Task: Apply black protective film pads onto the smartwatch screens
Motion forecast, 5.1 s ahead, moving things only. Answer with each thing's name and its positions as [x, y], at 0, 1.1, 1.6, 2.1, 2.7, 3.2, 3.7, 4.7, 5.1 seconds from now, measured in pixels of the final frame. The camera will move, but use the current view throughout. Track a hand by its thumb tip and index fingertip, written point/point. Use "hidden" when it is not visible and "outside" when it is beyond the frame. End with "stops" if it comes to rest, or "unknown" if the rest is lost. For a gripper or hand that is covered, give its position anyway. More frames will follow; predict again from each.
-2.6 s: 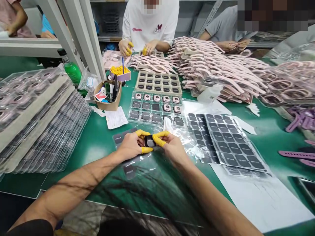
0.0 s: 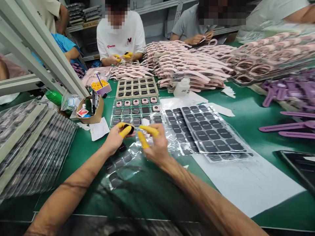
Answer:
pink smartwatch body: [129, 129] [131, 144] [124, 136] [130, 142] [134, 147] [134, 146] [130, 143] [142, 119] [146, 111]
pink smartwatch body: [156, 108] [156, 108] [156, 108] [156, 108] [156, 108] [156, 108] [156, 108] [156, 108] [136, 119]
black film pad: hidden hidden hidden [133, 155] [130, 146] [130, 146] [129, 143] hidden hidden
clear sheet of black film pads: [122, 164] [122, 164] [120, 164] [117, 163] [117, 163] [117, 163] [117, 163] [116, 158] [120, 162]
small white wiping cloth: [146, 123] [129, 145] [134, 143] stops
left hand: [134, 124]/[133, 124] [132, 154]/[132, 139] [127, 143]/[124, 133] [132, 152]/[129, 137] [134, 155]/[134, 142] [134, 154]/[134, 142] [134, 153]/[130, 139] [157, 108]/[158, 105] [138, 117]/[138, 117]
right hand: [138, 136]/[136, 130] [129, 142]/[130, 143] [119, 173]/[113, 167] [130, 151]/[132, 151] [128, 146]/[134, 142] [128, 145]/[134, 143] [130, 152]/[126, 142] [123, 158]/[120, 152] [131, 146]/[124, 142]

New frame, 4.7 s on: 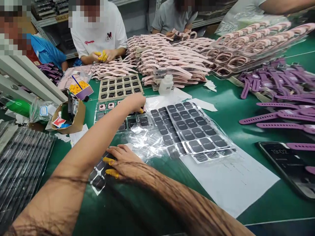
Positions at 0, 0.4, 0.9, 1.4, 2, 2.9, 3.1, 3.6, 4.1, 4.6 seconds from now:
pink smartwatch body: [128, 123] [131, 113] stops
pink smartwatch body: [141, 109] [118, 127] [104, 156] [109, 154] [114, 157] [102, 150] [102, 149] [107, 151] [117, 158] [117, 158]
black film pad: hidden hidden hidden hidden hidden [110, 168] [108, 169] [123, 170] [111, 160] [111, 160]
clear sheet of black film pads: [100, 173] [104, 178] [104, 178] [104, 178] [104, 178] [95, 177] [91, 179] [82, 183] stops
small white wiping cloth: [117, 155] [117, 155] [117, 155] [126, 147] [117, 154] [129, 138] stops
left hand: [142, 110]/[142, 107] [119, 125]/[120, 124] [108, 167]/[109, 148] [114, 166]/[110, 148] [115, 171]/[114, 154] [103, 160]/[105, 147] [103, 158]/[105, 147] [109, 163]/[108, 146] [117, 168]/[117, 152] [118, 168]/[117, 153]
right hand: [108, 172]/[105, 164] [114, 160]/[105, 157] [117, 149]/[121, 150] [118, 153]/[120, 153] [110, 157]/[109, 156] [116, 159]/[110, 164] [114, 160]/[109, 165] [112, 164]/[121, 163] [107, 158]/[117, 153] [107, 158]/[116, 154]

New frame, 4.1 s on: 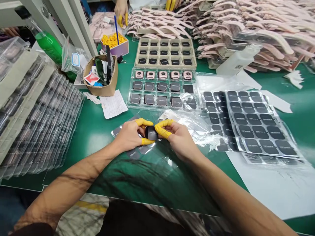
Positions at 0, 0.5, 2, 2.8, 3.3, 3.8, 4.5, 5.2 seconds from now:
pink smartwatch body: [150, 132] [150, 133] [187, 84] [188, 86] stops
pink smartwatch body: [188, 75] [188, 75] [188, 75] [188, 73] [167, 94] [146, 115] [149, 127] [144, 120]
clear sheet of black film pads: [138, 150] [138, 150] [133, 149] hidden hidden [137, 146] [137, 146] [132, 145]
small white wiping cloth: [167, 115] [167, 115] [167, 115] [167, 115] [167, 115] [167, 115] [147, 122] [164, 115]
left hand: [154, 143]/[153, 127] [154, 143]/[153, 128] [191, 90]/[185, 80] [199, 73]/[191, 75] unknown
right hand: [152, 129]/[157, 128] [150, 129]/[155, 128] [137, 144]/[138, 139] unknown

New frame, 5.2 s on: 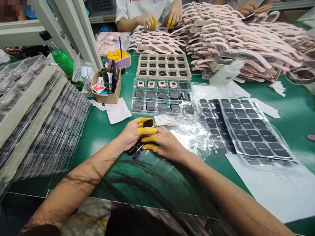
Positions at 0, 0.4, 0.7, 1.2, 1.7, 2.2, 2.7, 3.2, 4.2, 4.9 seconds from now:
pink smartwatch body: [148, 124] [148, 123] [155, 133] [156, 136] [156, 136] [161, 113] [184, 85] stops
pink smartwatch body: [173, 85] [173, 85] [173, 85] [173, 85] [173, 85] [173, 85] [173, 85] [167, 94] [150, 121] [155, 130]
black film pad: hidden [153, 151] [160, 133] [157, 135] [156, 135] [163, 112] hidden hidden hidden hidden
clear sheet of black film pads: [136, 149] [139, 151] [141, 152] [141, 152] [141, 152] [143, 147] [137, 140] [147, 151] [141, 153] [141, 153]
small white wiping cloth: [165, 121] [165, 121] [165, 121] [165, 121] [165, 121] [165, 121] [165, 121] [165, 121] [165, 121] [159, 134]
left hand: [157, 130]/[152, 121] [158, 132]/[152, 121] [160, 144]/[160, 128] [158, 144]/[161, 133] [161, 144]/[161, 133] [172, 118]/[166, 106] [182, 82]/[180, 77] unknown
right hand: [145, 146]/[141, 142] [163, 146]/[161, 151] [161, 131]/[164, 128] [156, 133]/[160, 130] [156, 130]/[160, 128] [148, 137]/[148, 136] [149, 138]/[148, 139] [148, 138]/[148, 139] [179, 123]/[184, 124] [157, 129]/[156, 129]

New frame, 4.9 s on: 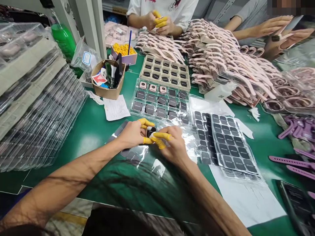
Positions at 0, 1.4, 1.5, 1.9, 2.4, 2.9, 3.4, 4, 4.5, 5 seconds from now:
pink smartwatch body: [151, 132] [152, 130] [154, 134] [156, 139] [155, 139] [156, 139] [156, 139] [154, 125] [173, 91] [173, 91]
pink smartwatch body: [163, 89] [163, 89] [163, 89] [163, 89] [163, 89] [163, 89] [163, 89] [163, 89] [166, 88] [169, 86]
black film pad: hidden [174, 173] [173, 153] [158, 139] [157, 139] [157, 139] [157, 139] [154, 125] hidden hidden
clear sheet of black film pads: [134, 154] [134, 154] [134, 154] [134, 154] [134, 154] [134, 154] [134, 154] [137, 150] [135, 137] [139, 136]
small white wiping cloth: [154, 137] [177, 124] stops
left hand: [153, 144]/[154, 128] [159, 144]/[155, 126] [159, 148]/[157, 129] [158, 149]/[159, 134] [157, 149]/[158, 136] [157, 149]/[159, 135] [158, 149]/[159, 133] [162, 136]/[158, 120] [169, 90]/[171, 83] [172, 91]/[172, 89]
right hand: [154, 132]/[153, 132] [167, 164]/[165, 165] [172, 150]/[173, 145] [160, 140]/[163, 134] [158, 140]/[162, 134] [158, 140]/[162, 134] [158, 140]/[163, 134] [145, 145]/[146, 140] [144, 149]/[140, 146] [156, 140]/[152, 134]

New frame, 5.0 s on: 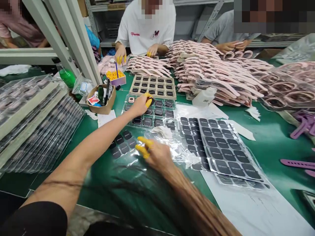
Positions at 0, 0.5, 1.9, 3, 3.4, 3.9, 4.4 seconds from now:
pink smartwatch body: [150, 100] [135, 141] [122, 125] [130, 134] [139, 145] [140, 148] [140, 148]
black film pad: hidden hidden hidden [134, 157] [140, 145] stops
clear sheet of black film pads: [123, 144] [123, 144] [123, 152] [120, 162] stops
small white wiping cloth: [162, 132] [157, 149] [157, 134] stops
left hand: [152, 104]/[152, 102] [138, 150]/[141, 136] [129, 131]/[128, 122] [138, 143]/[132, 132] [141, 155]/[143, 140] [141, 157]/[144, 143] [141, 157]/[144, 143]
right hand: [137, 148]/[136, 142] [145, 143]/[145, 147] [137, 153]/[134, 143] [137, 158]/[136, 158] [139, 145]/[146, 142] [137, 147]/[143, 144] [137, 148]/[143, 144]

